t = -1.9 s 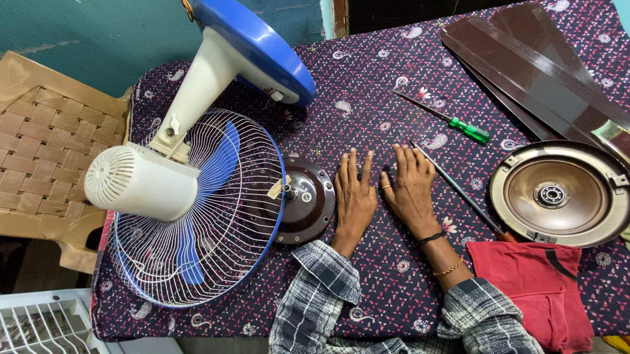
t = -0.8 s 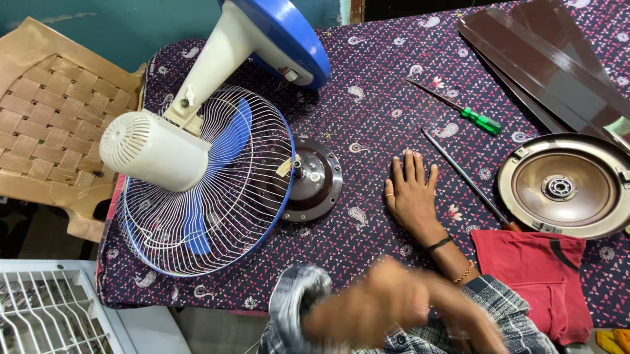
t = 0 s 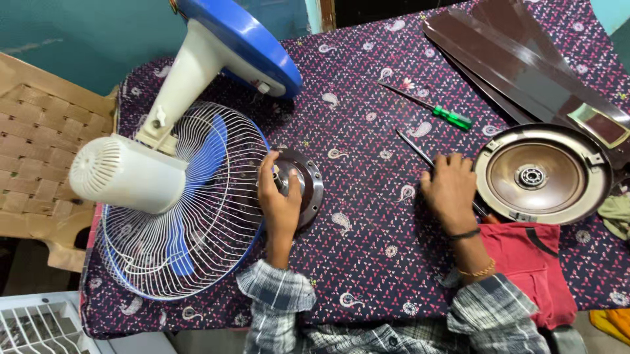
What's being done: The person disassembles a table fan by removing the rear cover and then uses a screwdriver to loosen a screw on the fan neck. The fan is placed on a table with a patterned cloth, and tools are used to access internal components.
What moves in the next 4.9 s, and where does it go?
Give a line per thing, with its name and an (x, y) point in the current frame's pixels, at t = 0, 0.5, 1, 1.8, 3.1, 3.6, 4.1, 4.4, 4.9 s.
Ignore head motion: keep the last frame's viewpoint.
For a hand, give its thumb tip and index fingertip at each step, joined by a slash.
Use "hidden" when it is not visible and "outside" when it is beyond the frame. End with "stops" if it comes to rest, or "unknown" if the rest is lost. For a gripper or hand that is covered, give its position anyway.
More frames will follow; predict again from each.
dark brown motor cover with shaft: (295, 187) (300, 185) (360, 174) (368, 142) (363, 150) (363, 150) (367, 151) (359, 151) (525, 163)
red T-handle screwdriver: (438, 172) (431, 165) (422, 162) (427, 157) (421, 193) (437, 170) (444, 132) stops
left hand: (294, 166)/(279, 146) (287, 150)/(297, 179) (368, 132)/(360, 162) (364, 143)/(348, 117) (344, 173)/(340, 173) (334, 178)/(316, 157) (329, 171)/(314, 147) (324, 149)/(319, 135) (459, 143)/(464, 125)
right hand: (424, 172)/(438, 160) (438, 175)/(437, 165) (426, 169)/(429, 164) (422, 162)/(427, 158) (416, 255)/(420, 190) (416, 224)/(438, 187) (399, 149)/(410, 129) (400, 147)/(397, 134) (585, 176)/(591, 159)

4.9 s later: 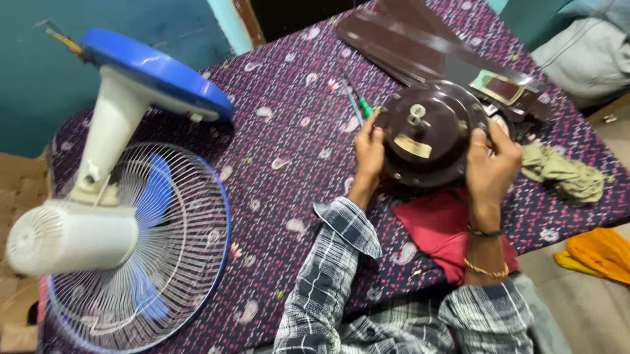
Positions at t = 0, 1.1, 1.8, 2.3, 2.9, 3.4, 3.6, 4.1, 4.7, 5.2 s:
dark brown motor cover with shaft: (430, 133) (474, 125) (480, 119) (537, 50) outside outside outside outside stops
round motor housing with cream rim: (500, 123) hidden hidden hidden outside outside outside outside outside hidden
red T-handle screwdriver: (354, 106) (354, 106) (354, 106) (354, 106) (354, 106) (354, 106) (354, 106) (354, 106) (354, 106) (345, 134)
left hand: (377, 127)/(377, 109) (412, 116)/(416, 121) (413, 123)/(384, 105) (408, 118)/(402, 105) (430, 93)/(421, 58) (432, 90)/(421, 55) (430, 90)/(419, 55) (412, 98)/(395, 64) (348, 171)/(344, 150) (156, 177)/(151, 173)
right hand: (478, 133)/(479, 116) (514, 128)/(521, 127) (507, 128)/(493, 143) (557, 106)/(534, 102) outside outside outside outside (349, 132)/(359, 121) (349, 154)/(360, 147)

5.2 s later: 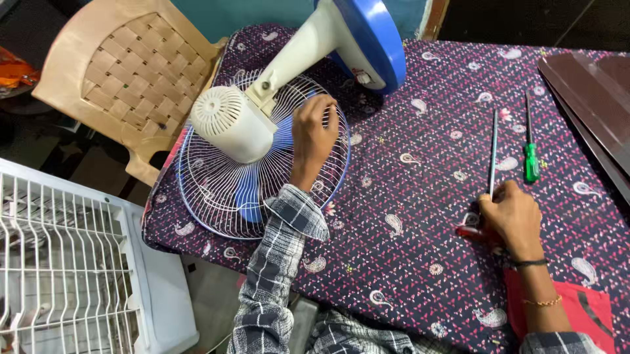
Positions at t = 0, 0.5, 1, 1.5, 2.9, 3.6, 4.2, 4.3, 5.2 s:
blue and white table fan: (266, 101) (278, 86) (286, 99) (388, 64) (329, 115) (341, 135) (353, 108) (362, 102) (350, 83)
red T-handle screwdriver: (491, 177) (492, 184) (492, 183) (494, 201) (510, 204) (510, 204) hidden hidden (505, 200)
left hand: (333, 107)/(332, 102) (310, 71)/(290, 27) (310, 76)/(308, 45) (417, 69)/(426, 21) (161, 143)/(191, 142) (337, 253)/(271, 244) (255, 177)/(227, 170) (247, 142)/(225, 147) (223, 114)/(197, 107)
right hand: (484, 196)/(498, 198) (485, 199)/(496, 207) (485, 198)/(496, 205) (487, 200)/(497, 207) (266, 298)/(287, 217) (338, 110)/(370, 50) (373, 88)/(422, 37) (380, 82)/(434, 34) (489, 219)/(499, 219)

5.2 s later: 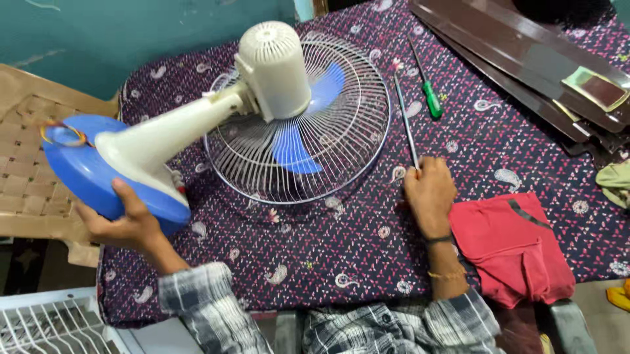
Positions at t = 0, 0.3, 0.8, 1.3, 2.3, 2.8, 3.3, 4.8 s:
blue and white table fan: (236, 101) (243, 125) (237, 119) (239, 117) (241, 117) (241, 119) (231, 117) (231, 117)
red T-handle screwdriver: (411, 148) (423, 174) (311, 205) (302, 198) (295, 202) (309, 197) (286, 177) (296, 208)
left hand: (119, 182)/(91, 185) (150, 227)/(106, 249) (123, 201)/(84, 210) (121, 194)/(92, 203) (129, 202)/(105, 214) (129, 198)/(100, 211) (289, 170)/(303, 160) (287, 173)/(273, 155)
right hand: (412, 168)/(420, 164) (432, 201)/(430, 194) (339, 228)/(332, 232) (333, 222)/(323, 228) (326, 228)/(311, 232) (333, 228)/(330, 217) (319, 231)/(318, 208) (331, 261)/(327, 232)

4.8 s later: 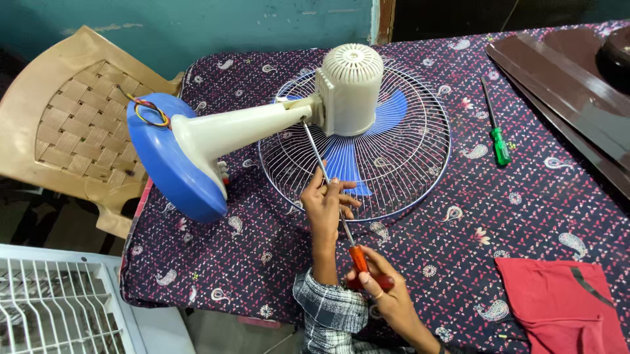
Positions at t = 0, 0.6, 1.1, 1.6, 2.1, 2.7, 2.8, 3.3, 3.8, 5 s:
blue and white table fan: (300, 111) (300, 111) (300, 111) (300, 111) (300, 111) (300, 111) (300, 111) (296, 92) (291, 92) (301, 94)
red T-handle screwdriver: (341, 214) (335, 211) (346, 209) (348, 213) (349, 228) (401, 238) (423, 226) (398, 219) (366, 192) (372, 184)
left hand: (335, 178)/(324, 157) (326, 173)/(327, 152) (332, 168)/(333, 147) (334, 170)/(336, 154) (348, 196)/(347, 175) (367, 182)/(370, 170) (338, 157)/(326, 136) (256, 117)/(250, 90) (255, 126)/(246, 103) (305, 60)/(305, 75)
right hand: (360, 277)/(359, 247) (348, 299)/(358, 243) (349, 285)/(354, 238) (364, 306)/(363, 239) (378, 305)/(383, 264) (445, 305)/(413, 275) (464, 309)/(436, 266) (427, 277)/(423, 240) (389, 233)/(380, 203) (408, 226)/(391, 206)

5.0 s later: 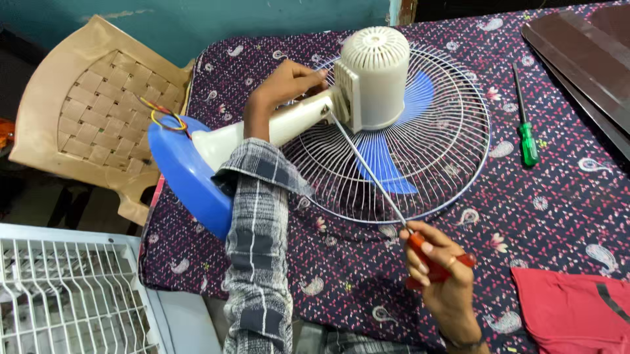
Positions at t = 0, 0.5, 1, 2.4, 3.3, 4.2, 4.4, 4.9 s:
blue and white table fan: (320, 108) (322, 110) (322, 110) (328, 119) stops
red T-handle screwdriver: (392, 205) (390, 207) (388, 204) (418, 211) (399, 223) (397, 215) (410, 214) (407, 212)
left hand: (325, 77)/(324, 89) (328, 86)/(324, 92) (327, 87)/(324, 93) (335, 102)/(330, 106) (398, 242)/(417, 239) (413, 226)/(424, 226) (369, 201)/(377, 189) (422, 221)/(434, 227)
right hand: (427, 249)/(410, 226) (432, 251)/(412, 232) (433, 250)/(410, 230) (458, 277)/(432, 234) (441, 320)/(431, 284) (446, 284)/(454, 262) (477, 303)/(466, 269) (483, 298)/(467, 285)

